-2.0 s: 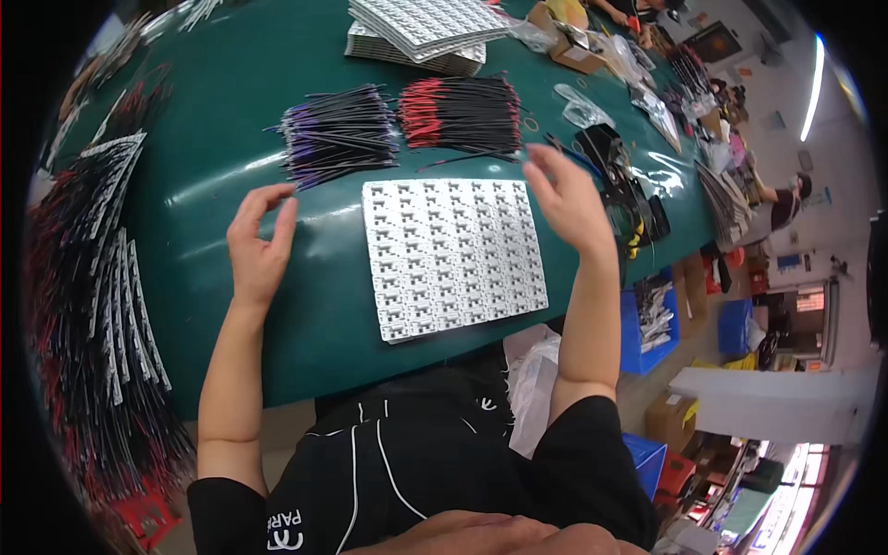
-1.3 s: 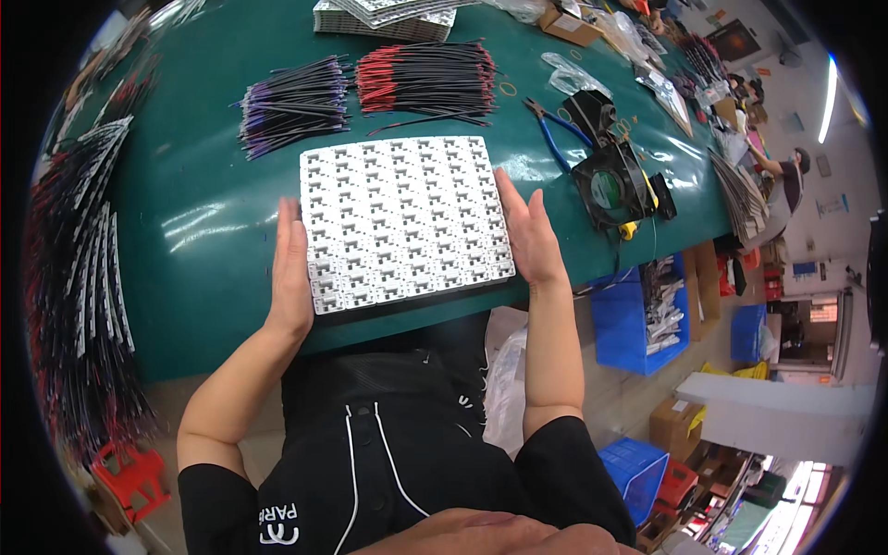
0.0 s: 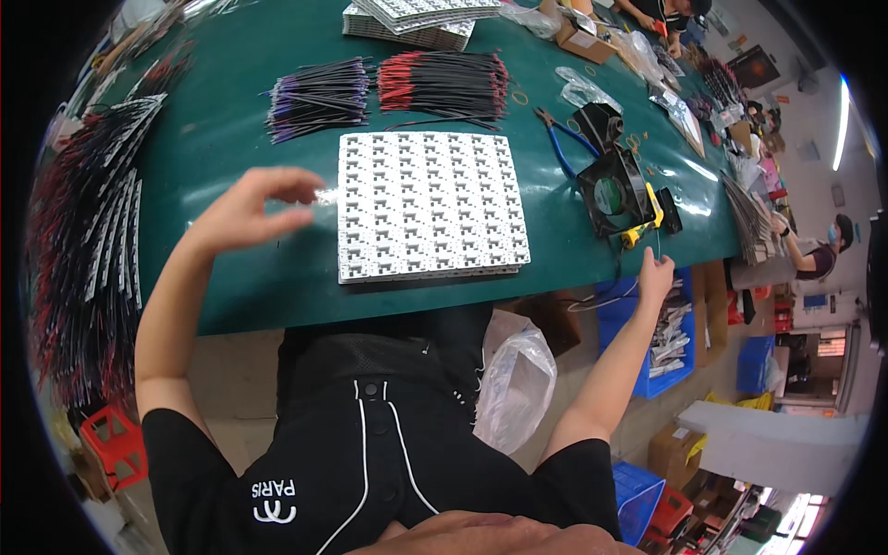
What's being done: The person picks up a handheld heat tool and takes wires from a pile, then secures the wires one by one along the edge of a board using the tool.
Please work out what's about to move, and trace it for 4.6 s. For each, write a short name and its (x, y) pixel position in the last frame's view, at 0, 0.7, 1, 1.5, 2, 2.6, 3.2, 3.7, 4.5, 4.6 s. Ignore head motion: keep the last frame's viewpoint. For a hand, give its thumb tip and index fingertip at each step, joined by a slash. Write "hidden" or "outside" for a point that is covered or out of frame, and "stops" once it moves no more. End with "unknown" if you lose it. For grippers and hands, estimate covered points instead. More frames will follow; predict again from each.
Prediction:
yellow soldering gun: (653, 210) (663, 212) (709, 260) (686, 276) (682, 286) (623, 240) (414, 149) (376, 151) (370, 154) (369, 155)
bunch of red-tipped black wires: hidden hidden (452, 77) (455, 66) (458, 18) (302, 78) (288, 128) (293, 142) (296, 150) (295, 150)
left hand: (307, 216)/(320, 188) (405, 84)/(404, 77) (474, 92)/(474, 80) (477, 68)/(470, 60) (479, 20)/(484, 16) (335, 77)/(339, 73) (323, 126)/(323, 119) (329, 139)/(325, 137) (333, 145)/(329, 143) (332, 146)/(328, 143)
right hand: (651, 248)/(668, 255) (658, 230)/(654, 233) (694, 280)/(686, 281) (665, 327)/(649, 330) (657, 327)/(654, 295) (615, 284)/(603, 248) (477, 216)/(468, 191) (428, 215)/(430, 206) (420, 212)/(420, 218) (417, 214)/(418, 218)

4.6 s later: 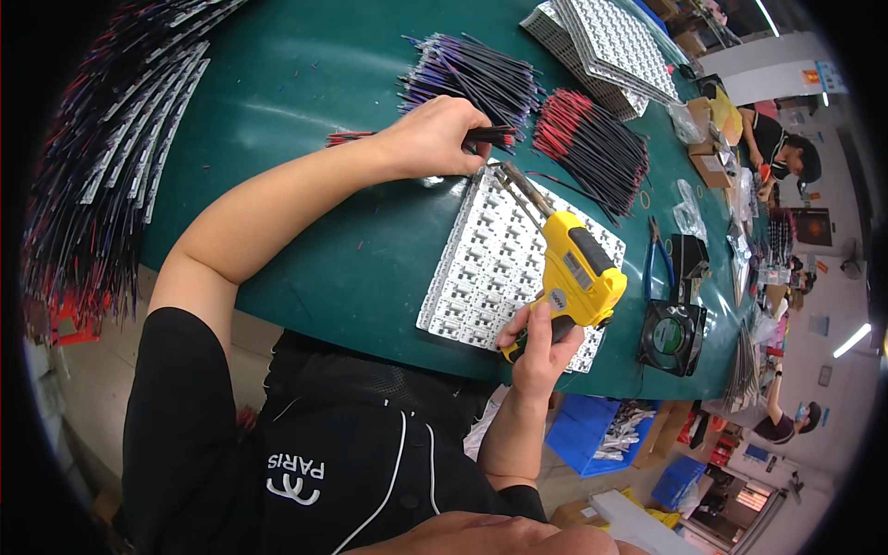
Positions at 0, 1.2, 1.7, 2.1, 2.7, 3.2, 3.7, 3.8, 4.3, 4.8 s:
yellow soldering gun: (576, 272) hidden (575, 286) (590, 296) (589, 294) (579, 300) (571, 292) (570, 289) (584, 300) (574, 295)
bunch of red-tipped black wires: (430, 136) (434, 136) (434, 138) (435, 139) (419, 44) (434, 142) stops
left hand: (477, 160)/(472, 152) (477, 168)/(474, 159) (474, 170)/(474, 160) (472, 168)/(477, 158) (477, 52)/(479, 44) (478, 167)/(475, 160) stops

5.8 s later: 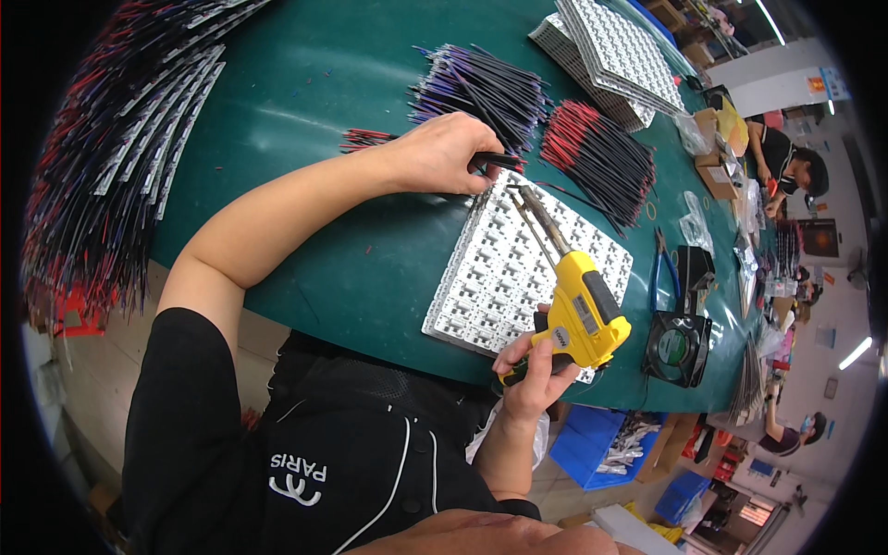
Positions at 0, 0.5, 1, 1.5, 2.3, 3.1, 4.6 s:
yellow soldering gun: (584, 309) (602, 334) (579, 338) (570, 327) (562, 316) (572, 328) (592, 356)
bunch of red-tipped black wires: (441, 151) (434, 89) (441, 154) (438, 162) (436, 161) (438, 160) (432, 148)
left hand: (483, 178)/(486, 167) (489, 100)/(487, 93) (488, 186)/(482, 176) (478, 191)/(472, 182) (475, 192)/(470, 182) (473, 194)/(469, 186) (490, 159)/(493, 142)
right hand: (546, 335)/(547, 314) (561, 362)/(557, 335) (541, 364)/(551, 334) (527, 356)/(538, 330) (522, 348)/(529, 330) (529, 356)/(535, 339) (554, 381)/(556, 347)

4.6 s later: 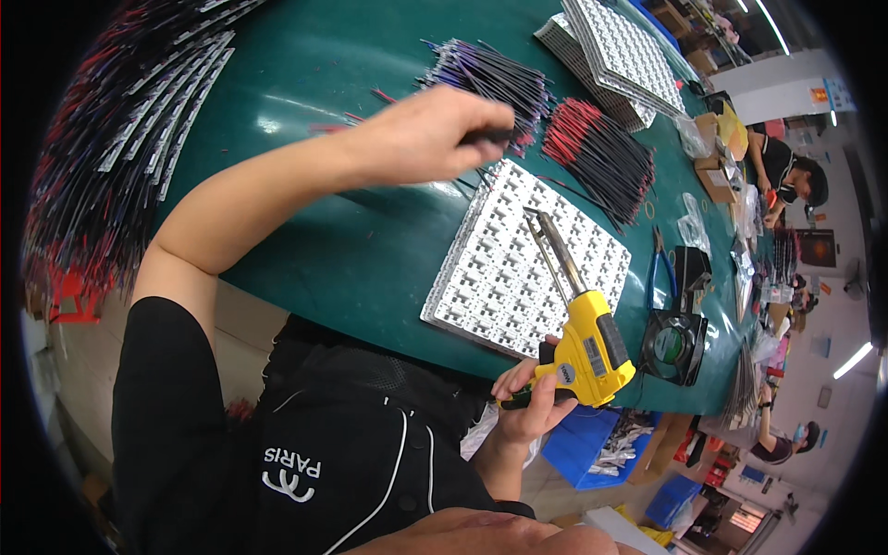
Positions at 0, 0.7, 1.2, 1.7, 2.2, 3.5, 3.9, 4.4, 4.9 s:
yellow soldering gun: (590, 347) (569, 337) (564, 331) (563, 332) (560, 330) (556, 337) (575, 346) (616, 321) (611, 300)
bunch of red-tipped black wires: (437, 136) (428, 171) (428, 170) (428, 170) (428, 169) (430, 169) (426, 167) (423, 156) (384, 74)
left hand: (494, 148)/(497, 132) (472, 197)/(467, 187) (469, 198)/(466, 191) (469, 201)/(464, 191) (470, 201)/(464, 190) (470, 206)/(468, 193) (466, 202)/(464, 190) (446, 157)/(449, 159) (424, 70)/(425, 75)
right hand: (551, 371)/(554, 338) (530, 364)/(539, 333) (524, 357)/(526, 340) (524, 357)/(527, 340) (522, 360)/(539, 333) (516, 364)/(523, 348) (535, 373)/(539, 346) (588, 336)/(571, 329) (579, 320)/(572, 302)

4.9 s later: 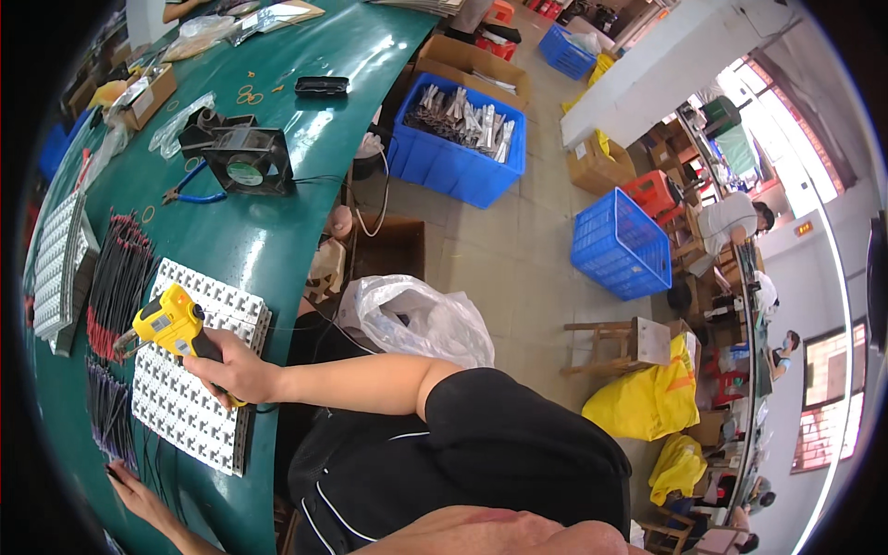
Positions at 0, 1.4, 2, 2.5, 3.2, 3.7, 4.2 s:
yellow soldering gun: (172, 322) (172, 329) (189, 333) (191, 319) (220, 370) (227, 376) (227, 376)
bunch of red-tipped black wires: (130, 490) (151, 477) (154, 479) (166, 478) (171, 469) stops
left hand: (117, 465)/(120, 458) (150, 451)/(150, 456) (153, 451)/(152, 451) (162, 445)/(155, 439) (173, 444)/(166, 437) stops
right hand: (189, 363)/(187, 359) (190, 370)/(191, 368) (209, 373)/(211, 378) (209, 354)/(197, 341) (248, 416)/(243, 390) (255, 414)/(252, 399) (255, 415)/(252, 399)

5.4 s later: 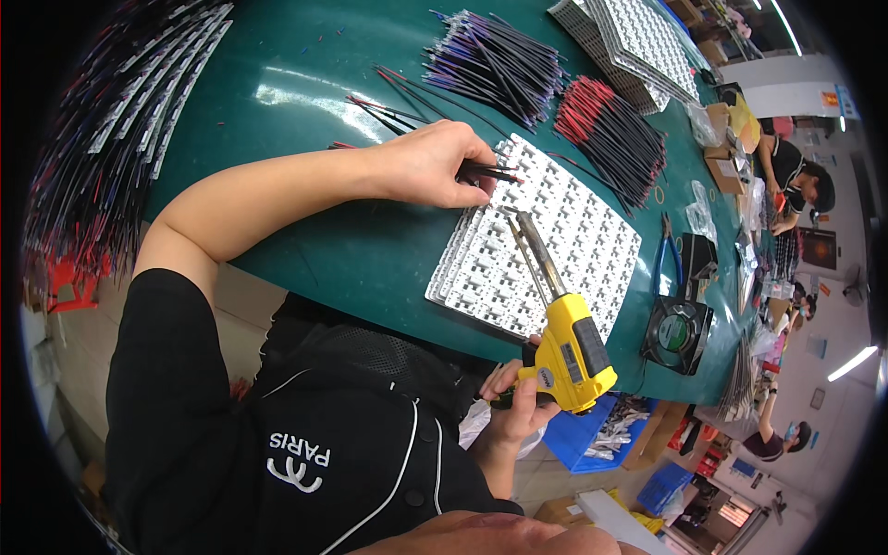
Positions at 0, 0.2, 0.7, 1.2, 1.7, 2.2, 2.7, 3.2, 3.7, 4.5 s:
yellow soldering gun: (573, 351) (568, 349) (561, 343) (574, 354) (562, 353) (574, 358) (585, 364) (615, 367) (602, 340) (564, 333)
bunch of red-tipped black wires: (436, 162) (435, 162) (434, 162) (433, 162) (434, 165) (434, 164) (438, 93) (402, 184) (418, 151) (428, 152)
left hand: (479, 198)/(478, 188) (478, 197)/(475, 187) (479, 197)/(475, 185) (477, 197)/(473, 185) (477, 201)/(473, 190) (476, 200)/(479, 187) (486, 101)/(495, 95) (456, 211)/(464, 194) (463, 179)/(464, 169) (466, 185)/(461, 174)
right hand: (526, 373)/(539, 337) (524, 375)/(531, 345) (518, 369)/(523, 349) (531, 379)/(541, 340) (520, 378)/(522, 357) (527, 381)/(532, 348) (542, 389)/(546, 350) (579, 380)/(583, 338) (560, 365)/(564, 319) (520, 360)/(524, 337)

